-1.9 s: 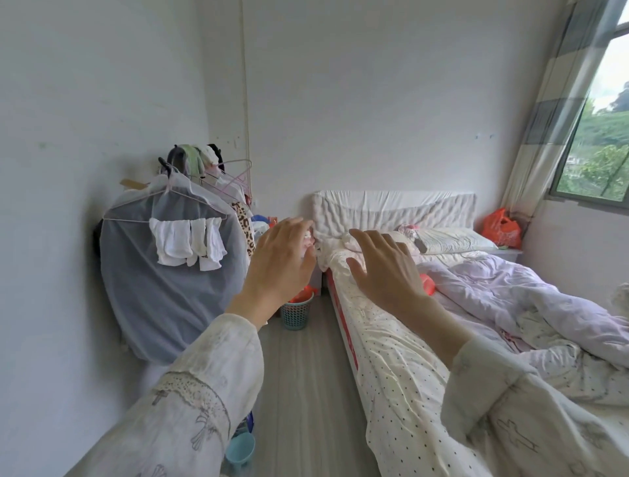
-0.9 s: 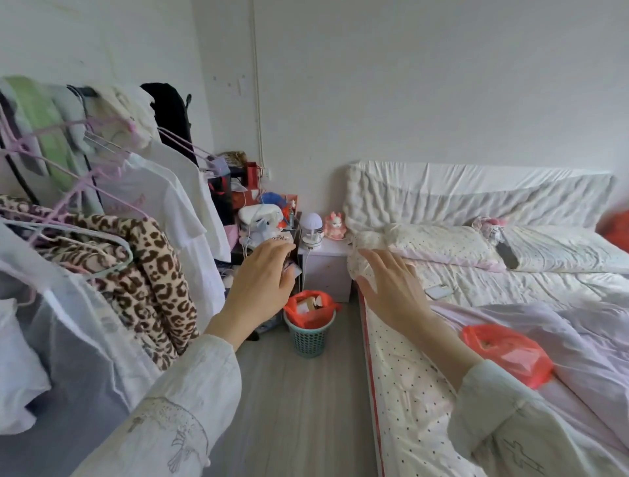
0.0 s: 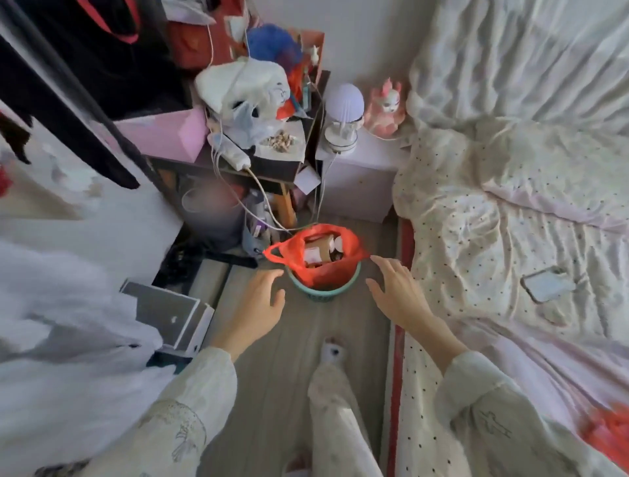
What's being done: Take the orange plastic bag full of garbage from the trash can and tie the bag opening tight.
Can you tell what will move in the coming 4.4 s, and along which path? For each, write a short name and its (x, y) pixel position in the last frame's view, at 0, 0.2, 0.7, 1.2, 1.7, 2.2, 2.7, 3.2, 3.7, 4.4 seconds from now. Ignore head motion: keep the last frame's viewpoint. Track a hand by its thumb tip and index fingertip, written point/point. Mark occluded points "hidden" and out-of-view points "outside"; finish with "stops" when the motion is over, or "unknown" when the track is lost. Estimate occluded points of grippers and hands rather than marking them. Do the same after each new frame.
orange plastic garbage bag: (320, 256) (320, 256) (320, 256) (320, 250) (326, 238) (331, 228) (342, 200) (337, 209) (285, 285) (298, 366)
left hand: (281, 291)/(280, 271) (301, 257)/(296, 245) (292, 260)/(276, 266) (281, 245)/(281, 244) (297, 234)/(299, 234) (317, 220)/(321, 222) (321, 180)/(330, 177) (307, 170)/(314, 171) (259, 239)/(263, 245) (269, 335)/(271, 332)
right hand: (368, 277)/(372, 253) (375, 249)/(377, 235) (364, 255)/(364, 260) (364, 238)/(364, 245) (366, 228)/(366, 228) (362, 225)/(363, 225) (366, 172)/(366, 178) (366, 159)/(365, 171) (332, 243)/(328, 256) (337, 340)/(333, 344)

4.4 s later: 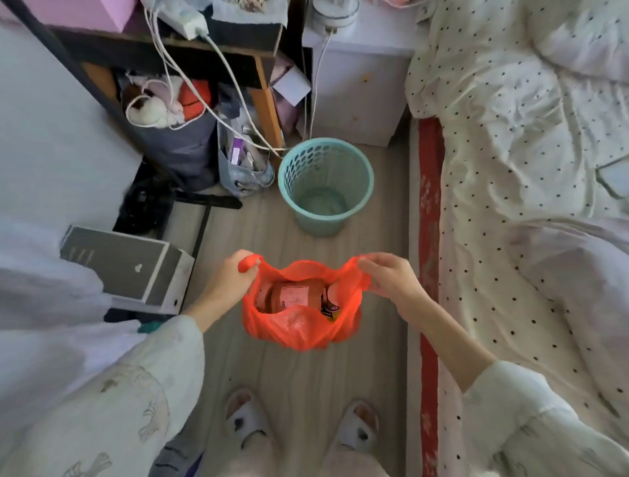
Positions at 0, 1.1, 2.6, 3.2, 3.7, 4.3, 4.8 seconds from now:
orange plastic garbage bag: (303, 305) (305, 319) (304, 316) (305, 315) (305, 316) (307, 319) (306, 323)
left hand: (256, 264)/(259, 260) (279, 248)/(278, 234) (270, 259)/(276, 274) (271, 261)/(278, 266) (277, 263)/(285, 272) (304, 273)/(301, 287) (308, 282)/(304, 292)
right hand: (357, 261)/(353, 266) (342, 263)/(352, 262) (345, 264)/(338, 270) (355, 262)/(346, 273) (340, 269)/(335, 278) (323, 284)/(325, 286) (324, 270)/(316, 289)

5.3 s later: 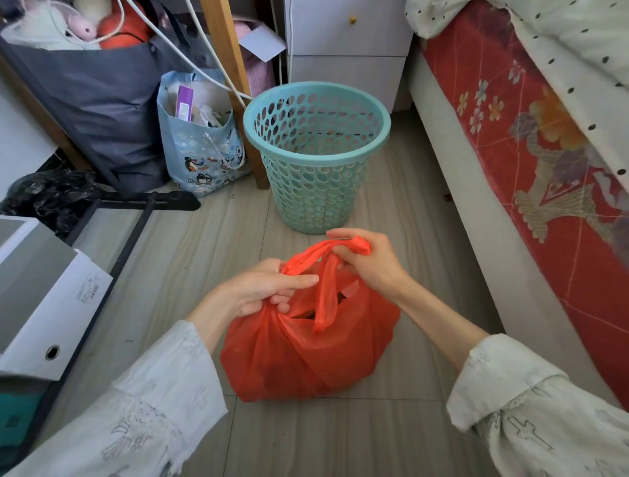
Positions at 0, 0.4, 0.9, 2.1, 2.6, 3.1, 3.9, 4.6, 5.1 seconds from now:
orange plastic garbage bag: (308, 336) (311, 332) (310, 332) (346, 323) (342, 328) (339, 326) (333, 344) (327, 346) (339, 337)
left hand: (321, 279)/(307, 278) (317, 247)/(318, 231) (258, 215)/(267, 219) (190, 247)/(224, 240) (282, 262)/(298, 276) (267, 259)/(279, 282) (284, 249)/(285, 272) (321, 301)/(304, 285) (334, 276)/(317, 304)
right hand: (336, 249)/(326, 233) (337, 244)/(331, 230) (365, 218)/(333, 230) (444, 260)/(433, 265) (396, 274)/(379, 291) (417, 281)/(420, 288) (347, 273)/(338, 283) (314, 277)/(325, 305) (351, 272)/(352, 295)

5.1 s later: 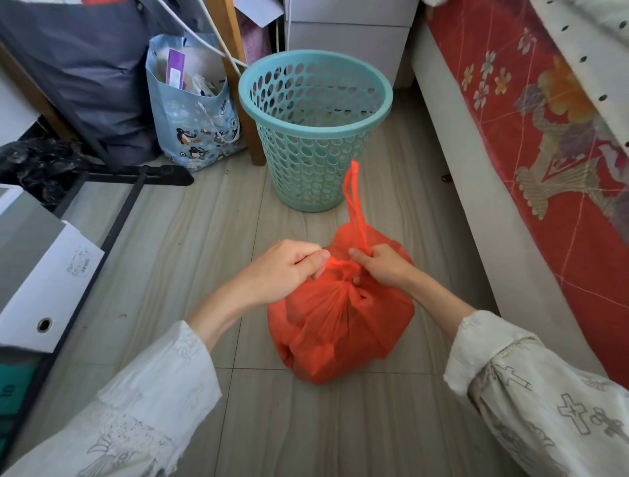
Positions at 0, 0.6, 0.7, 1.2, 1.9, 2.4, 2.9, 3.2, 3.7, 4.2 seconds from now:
orange plastic garbage bag: (336, 310) (335, 312) (334, 310) (325, 313) (325, 304) (314, 311) (321, 300) (319, 304) (347, 294) (321, 278)
left hand: (332, 249)/(315, 276) (325, 244)/(328, 279) (312, 257)/(323, 265) (330, 272)/(328, 269) (331, 271)/(328, 273) (323, 276)/(323, 275) (319, 270)/(316, 268) (328, 279)/(316, 285) (342, 281)/(329, 291) (303, 287)/(289, 289)
right hand: (348, 248)/(348, 271) (344, 257)/(350, 270) (342, 262)/(349, 273) (329, 269)/(334, 268) (333, 265)/(332, 267) (333, 279)/(323, 262) (328, 268)/(329, 255) (336, 264)/(341, 260) (355, 239)/(371, 238) (351, 261)/(360, 254)

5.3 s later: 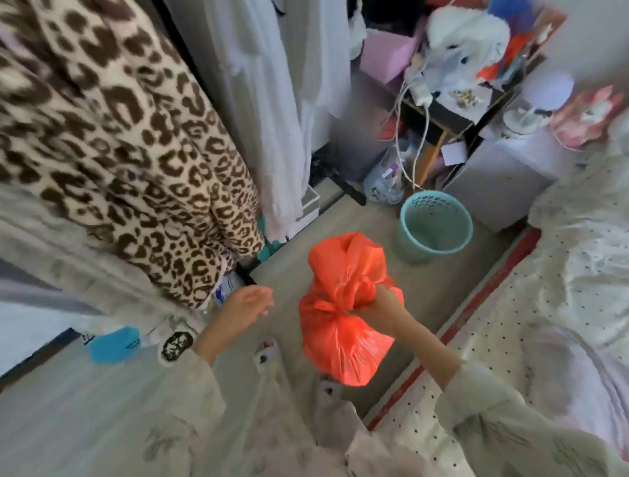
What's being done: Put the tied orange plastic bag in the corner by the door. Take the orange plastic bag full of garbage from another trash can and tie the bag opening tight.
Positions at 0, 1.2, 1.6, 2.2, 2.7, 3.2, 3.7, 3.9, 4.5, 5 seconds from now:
orange plastic garbage bag: (346, 308) outside outside outside outside outside outside outside outside hidden
left hand: (269, 293)/(274, 293) outside outside unknown
right hand: (341, 305)/(354, 303) outside outside unknown

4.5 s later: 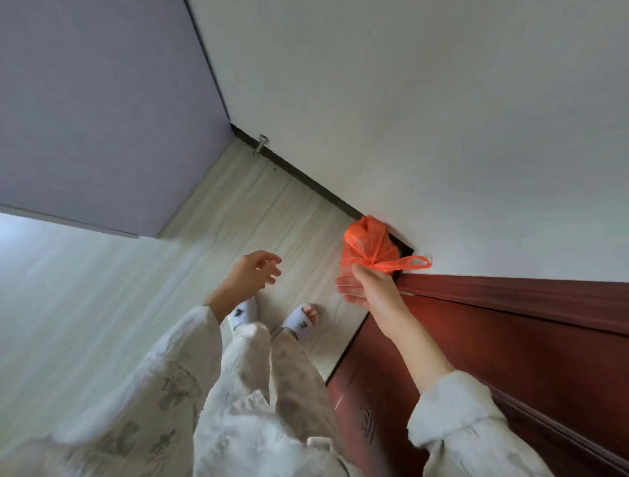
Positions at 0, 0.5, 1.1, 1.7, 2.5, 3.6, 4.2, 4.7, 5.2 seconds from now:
left hand: (272, 263)/(282, 263) outside outside unknown
right hand: (352, 268)/(339, 271) outside outside unknown

